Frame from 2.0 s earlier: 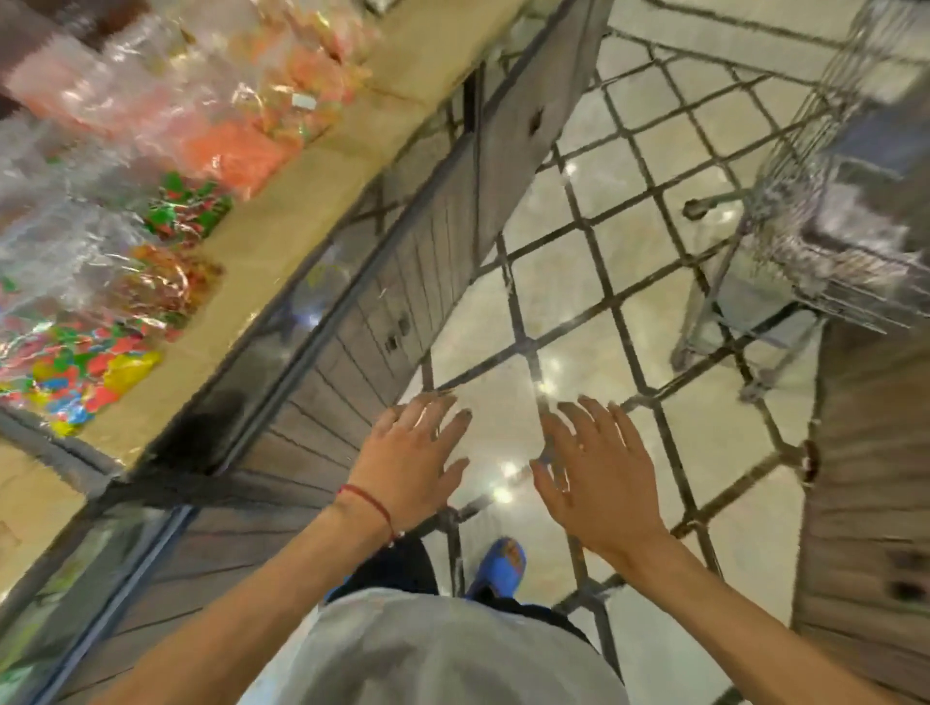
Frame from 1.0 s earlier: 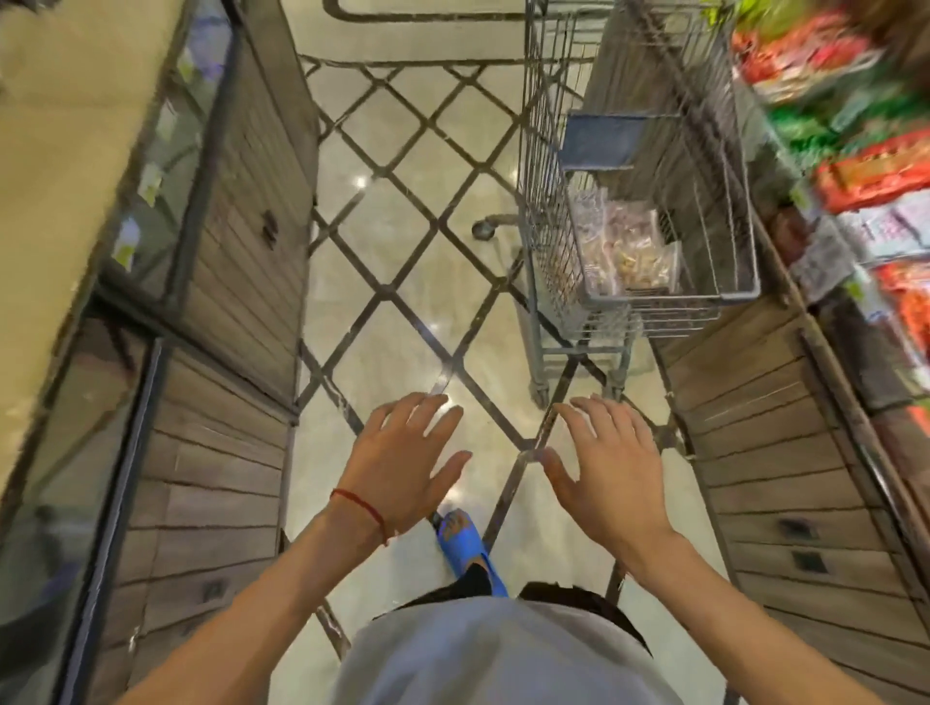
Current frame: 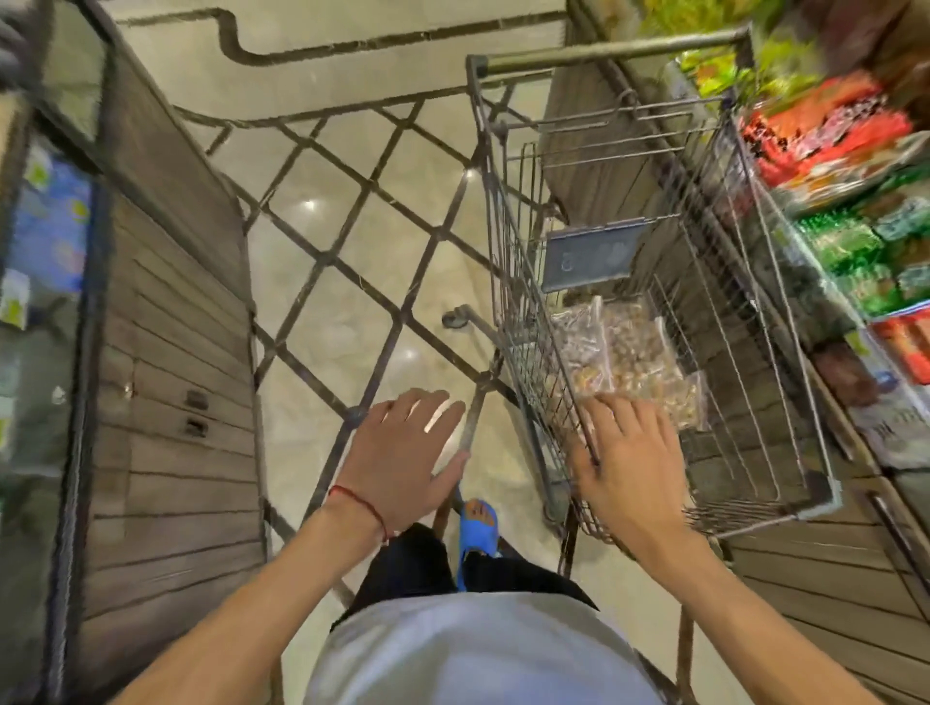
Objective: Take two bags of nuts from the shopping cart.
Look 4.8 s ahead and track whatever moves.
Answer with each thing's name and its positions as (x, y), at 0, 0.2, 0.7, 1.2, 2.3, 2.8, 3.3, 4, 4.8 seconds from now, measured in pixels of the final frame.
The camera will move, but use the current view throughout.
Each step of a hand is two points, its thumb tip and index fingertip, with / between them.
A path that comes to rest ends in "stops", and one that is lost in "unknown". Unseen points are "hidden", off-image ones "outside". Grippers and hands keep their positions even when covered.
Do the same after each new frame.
clear zip bag of pecans: hidden hidden (603, 412) (603, 412) (602, 421) (598, 429) (602, 430) (635, 435) (635, 453)
left hand: (459, 455)/(450, 413) (471, 381)/(469, 346) (513, 296)/(533, 278) (614, 318)/(635, 304) (592, 380)/(602, 375) (582, 377)/(593, 373) (584, 372)/(591, 366) (588, 380)/(584, 375) (590, 412)/(580, 384)
right hand: (580, 436)/(588, 407) (579, 390)/(596, 373) (591, 354)/(619, 357) (660, 397)/(678, 405) (611, 417)/(618, 430) (594, 416)/(597, 428) (590, 411)/(597, 419) (639, 413)/(628, 422) (640, 438)/(633, 439)

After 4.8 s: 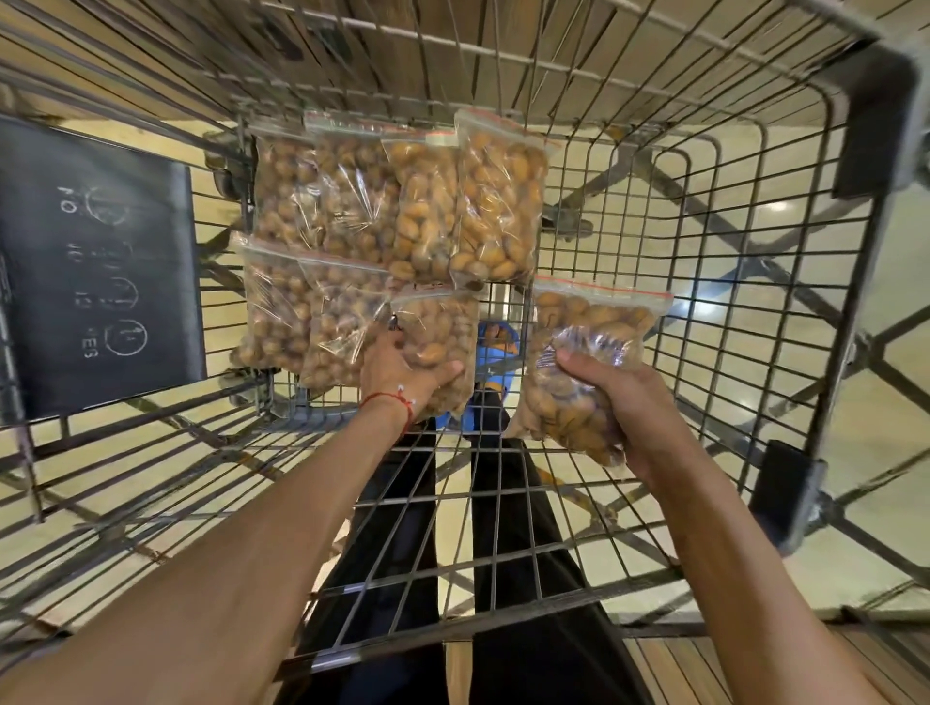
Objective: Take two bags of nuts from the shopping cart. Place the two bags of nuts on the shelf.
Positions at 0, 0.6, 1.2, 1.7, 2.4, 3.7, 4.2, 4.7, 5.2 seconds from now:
clear zip bag of pecans: (581, 372) (614, 384) (842, 564) hidden outside outside outside outside outside
clear zip bag of pecans: (433, 353) (430, 361) (367, 452) outside outside outside outside outside outside
left hand: (467, 364)/(406, 336) (469, 369)/(413, 347) (331, 674)/(374, 425) unknown
right hand: (563, 359)/(554, 361) (584, 363)/(575, 363) (785, 573)/(720, 422) unknown

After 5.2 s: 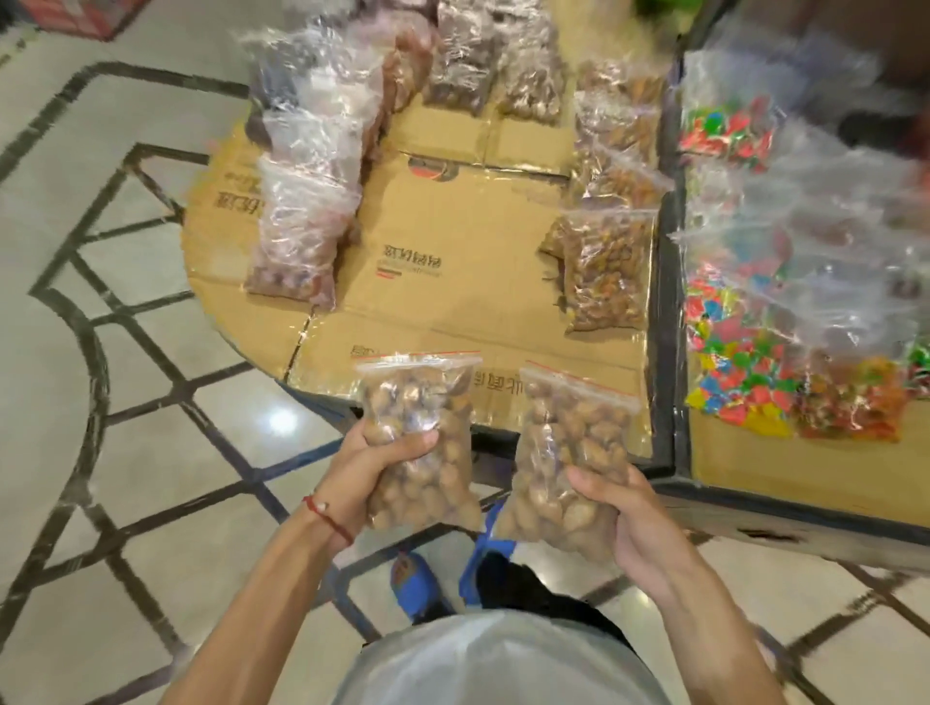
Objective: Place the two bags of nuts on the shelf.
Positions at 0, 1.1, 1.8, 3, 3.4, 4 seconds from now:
clear zip bag of pecans: (570, 462) (536, 184) (527, 103) (535, 89) stops
clear zip bag of pecans: (420, 443) (432, 116) (433, 102) (489, 128) (519, 102) (519, 99)
left hand: (433, 446)/(431, 417) (449, 168)/(444, 173) (451, 149)/(444, 154) (512, 167)/(499, 174) (539, 142)/(518, 131) (529, 158)/(473, 131)
right hand: (564, 486)/(554, 448) (539, 174)/(534, 181) (520, 96)/(520, 110) (543, 215)/(567, 192) (547, 217)/(578, 197) (554, 228)/(578, 208)

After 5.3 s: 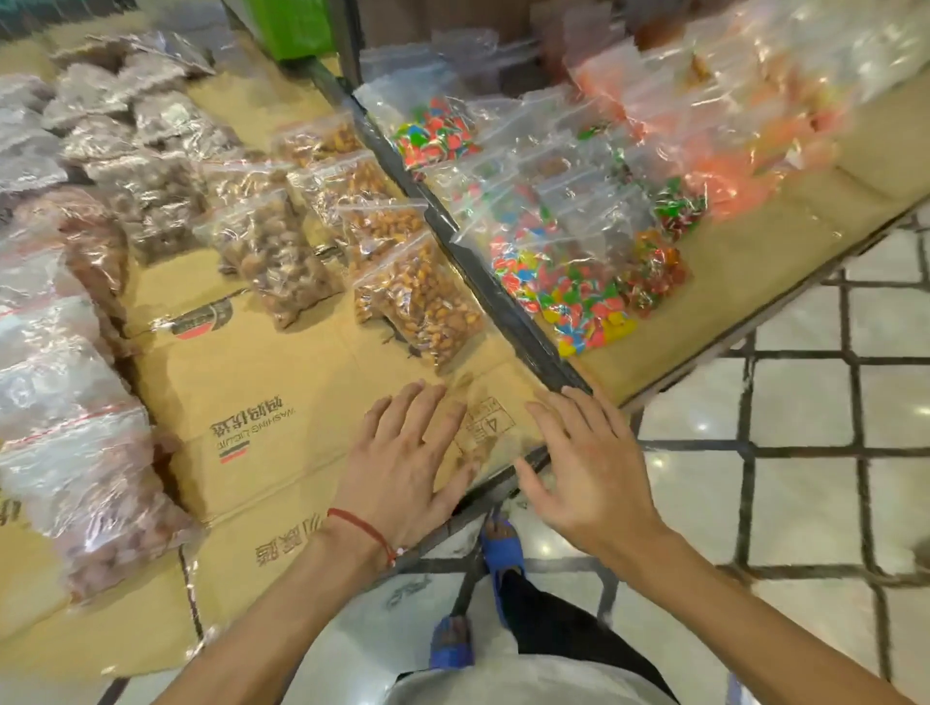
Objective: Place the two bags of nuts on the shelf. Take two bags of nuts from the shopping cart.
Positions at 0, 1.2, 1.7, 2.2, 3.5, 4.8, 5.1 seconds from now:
left hand: (472, 459)/(453, 405) outside outside outside outside outside outside
right hand: (523, 455)/(536, 410) outside outside outside outside outside outside

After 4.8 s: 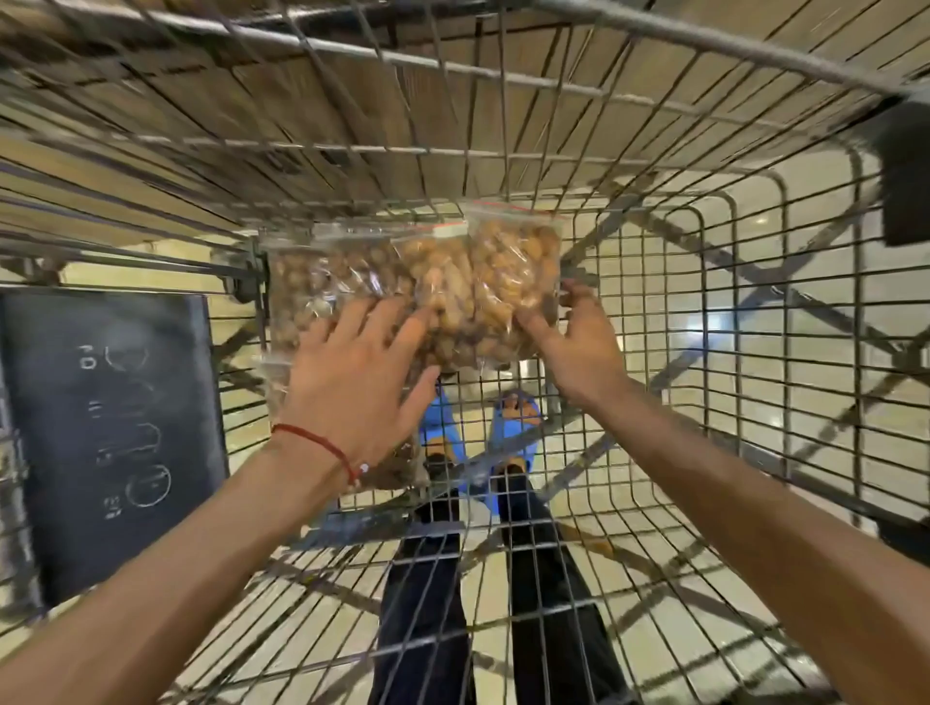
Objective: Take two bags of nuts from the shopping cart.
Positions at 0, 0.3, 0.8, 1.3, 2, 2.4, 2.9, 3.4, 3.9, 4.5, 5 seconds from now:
clear zip bag of pecans: (516, 283) (513, 283) (509, 288) (528, 298) (618, 371) (645, 389) (653, 391) (660, 396) (770, 481) outside hidden
zip bag of pecans with white label: (440, 295) (440, 295) (440, 295) (440, 295) (458, 294) (458, 296) (470, 297) (475, 301) (511, 419) outside outside
left hand: (432, 366)/(410, 315) (419, 358)/(396, 317) (400, 347)/(375, 315) (393, 342)/(367, 313) (445, 334)/(430, 326) (470, 315)/(453, 311) (517, 311)/(476, 318) (537, 292)/(495, 308) (582, 467)/(554, 447) unknown
right hand: (516, 311)/(540, 303) (490, 299)/(514, 313) (520, 265)/(496, 304) (510, 300)/(508, 306) (605, 363)/(580, 355) (638, 368)/(615, 378) (642, 365)/(616, 374) (647, 380)/(634, 373) (774, 473)/(721, 435) outside unknown

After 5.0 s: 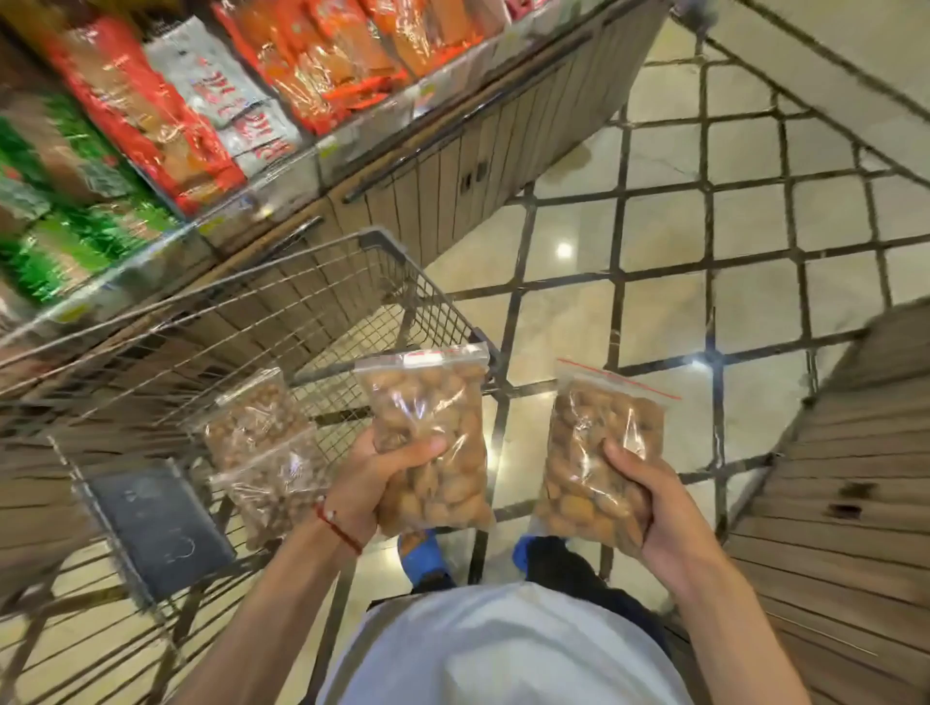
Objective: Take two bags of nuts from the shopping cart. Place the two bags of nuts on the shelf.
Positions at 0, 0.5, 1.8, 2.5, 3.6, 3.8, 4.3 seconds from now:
clear zip bag of pecans: (602, 458) (905, 420) outside outside outside outside outside
zip bag of pecans with white label: (429, 440) (781, 361) outside outside outside outside outside
left hand: (453, 453)/(436, 440) (828, 374)/(765, 352) outside outside outside outside outside
right hand: (602, 450)/(580, 438) (923, 408)/(864, 403) outside outside outside outside outside

